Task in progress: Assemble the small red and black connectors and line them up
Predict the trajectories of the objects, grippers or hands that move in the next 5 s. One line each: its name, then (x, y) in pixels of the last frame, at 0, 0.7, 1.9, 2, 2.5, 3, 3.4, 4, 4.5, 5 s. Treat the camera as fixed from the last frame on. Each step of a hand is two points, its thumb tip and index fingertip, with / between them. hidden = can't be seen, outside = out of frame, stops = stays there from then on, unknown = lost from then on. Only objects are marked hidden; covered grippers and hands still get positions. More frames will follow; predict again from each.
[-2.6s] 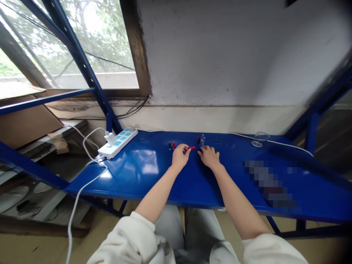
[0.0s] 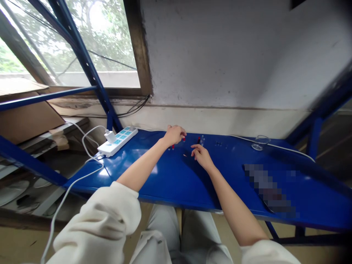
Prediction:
red connector: (184, 137) (178, 145) hidden hidden (177, 146) stops
black connector: (198, 144) (198, 144) (198, 144) (198, 145) (196, 148) (194, 152) (186, 153) (185, 148) (188, 147) (192, 147)
left hand: (183, 137)/(186, 138) (178, 144)/(179, 145) (186, 144)/(189, 140) (190, 145)/(196, 139) (197, 144)/(199, 142) (194, 153)/(195, 152) (189, 155)/(188, 153) (186, 149)/(184, 148) (185, 148)/(183, 148) (189, 149)/(188, 148)
right hand: (196, 152)/(191, 148) (196, 151)/(191, 149) (203, 153)/(201, 149) (203, 154)/(201, 149) (203, 155)/(201, 149) (199, 151)/(201, 147) (198, 150)/(200, 145) (201, 148)/(199, 146) (203, 143)/(202, 145) (198, 144)/(198, 146)

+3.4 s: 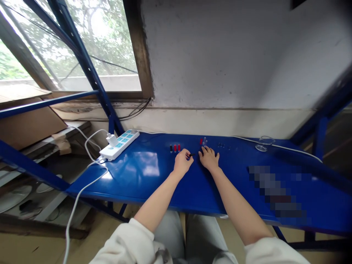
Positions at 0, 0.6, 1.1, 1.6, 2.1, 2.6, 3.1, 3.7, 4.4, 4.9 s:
black connector: (189, 155) (188, 151) (191, 149) (195, 149) (193, 149) (191, 148) (183, 148) stops
red connector: (201, 142) (201, 142) (201, 142) (201, 142) (201, 142) (201, 142) (201, 142) (201, 142) (197, 146) (194, 154)
clear plastic tube: hidden (201, 146) (199, 147) (199, 148) hidden hidden hidden (183, 144) stops
left hand: (192, 157)/(191, 155) (189, 151)/(187, 151) (188, 150)/(186, 150) (192, 151)/(190, 150) (190, 149)/(188, 147) (182, 145)/(182, 143) (174, 144)/(176, 145) (195, 157)/(196, 157) (194, 155)/(196, 146) (191, 154)/(193, 154)
right hand: (201, 151)/(203, 147) (204, 149)/(202, 148) (206, 145)/(205, 147) (201, 146)/(201, 148) (198, 148)/(198, 149) (190, 153)/(191, 153) (183, 152)/(184, 151) (204, 148)/(208, 146) (196, 148)/(197, 149) (194, 153)/(193, 154)

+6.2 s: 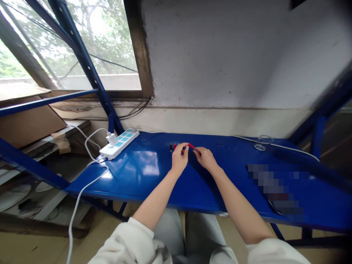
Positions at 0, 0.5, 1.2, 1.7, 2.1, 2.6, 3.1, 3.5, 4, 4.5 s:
left hand: (188, 149)/(190, 145) (191, 153)/(195, 144) (179, 147)/(182, 145) (184, 151)/(185, 149) (187, 154)/(188, 156) (187, 154)/(188, 155) (187, 154)/(188, 156) (184, 151)/(186, 154) (185, 151)/(186, 154) (189, 149)/(189, 144)
right hand: (195, 151)/(193, 152) (193, 151)/(192, 149) (188, 150)/(188, 149) (187, 151)/(187, 149) (195, 152)/(194, 153) (195, 153)/(193, 155) (195, 154)/(193, 156) (194, 154)/(192, 155) (187, 151)/(188, 150) (193, 151)/(193, 151)

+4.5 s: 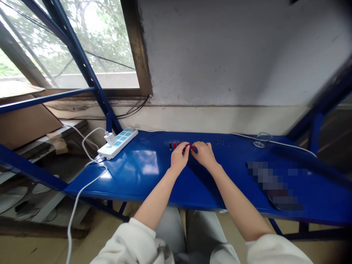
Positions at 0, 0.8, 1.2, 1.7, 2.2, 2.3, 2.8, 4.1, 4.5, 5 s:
red connector: (191, 147) (194, 146) (194, 147) (192, 147) (189, 150) (189, 150) (200, 139) stops
clear plastic tube: hidden hidden hidden (195, 139) (191, 144) (193, 145) hidden hidden (204, 137) (204, 137)
left hand: (189, 147)/(189, 142) (192, 149)/(191, 145) (191, 148)/(191, 149) (187, 144)/(188, 150) (189, 145)/(190, 148) (189, 146)/(190, 147) (190, 150)/(192, 151) (186, 151)/(184, 142) (186, 152)/(182, 138) (185, 148)/(187, 145)
right hand: (193, 149)/(193, 149) (200, 141)/(201, 151) (200, 141)/(202, 151) (202, 140)/(198, 145) (192, 150)/(190, 150) (191, 151)/(190, 151) (199, 141)/(201, 143) (203, 143)/(202, 141) (200, 148)/(197, 146) (196, 146)/(196, 149)

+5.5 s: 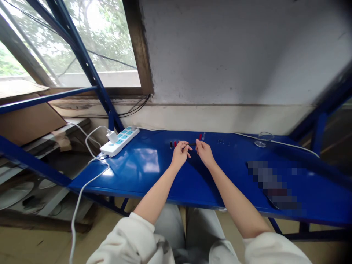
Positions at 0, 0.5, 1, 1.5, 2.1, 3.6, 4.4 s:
black connector: (193, 145) (191, 146) (190, 146) (191, 147) (191, 149) (202, 141) hidden
left hand: (188, 146)/(188, 144) (186, 144)/(187, 149) (184, 141)/(186, 150) (190, 145)/(189, 147) (188, 145)/(189, 144) (190, 152)/(192, 149) (180, 148)/(179, 138)
right hand: (198, 141)/(197, 150) (195, 142)/(196, 151) (195, 142)/(196, 151) (194, 144)/(193, 145) (189, 152)/(190, 152) (202, 141)/(205, 143) (197, 148)/(199, 153)

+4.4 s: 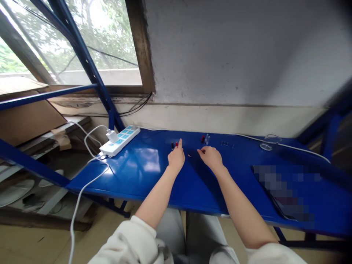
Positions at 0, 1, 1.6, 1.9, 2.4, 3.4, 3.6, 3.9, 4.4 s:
red connector: hidden (191, 146) (189, 148) (189, 152) (193, 149) (204, 144) stops
left hand: (182, 150)/(181, 140) (187, 144)/(188, 148) (185, 144)/(186, 148) (188, 146)/(189, 149) (189, 147)/(192, 148) (194, 153)/(196, 155) (194, 153)/(196, 155) (188, 151)/(189, 147) (180, 150)/(178, 141)
right hand: (199, 150)/(202, 155) (198, 145)/(197, 149) (198, 145)/(196, 144) (191, 151)/(190, 150) (193, 152)/(195, 153) (204, 146)/(206, 148) (206, 146)/(208, 147) (206, 146)/(208, 147) (204, 148)/(206, 150)

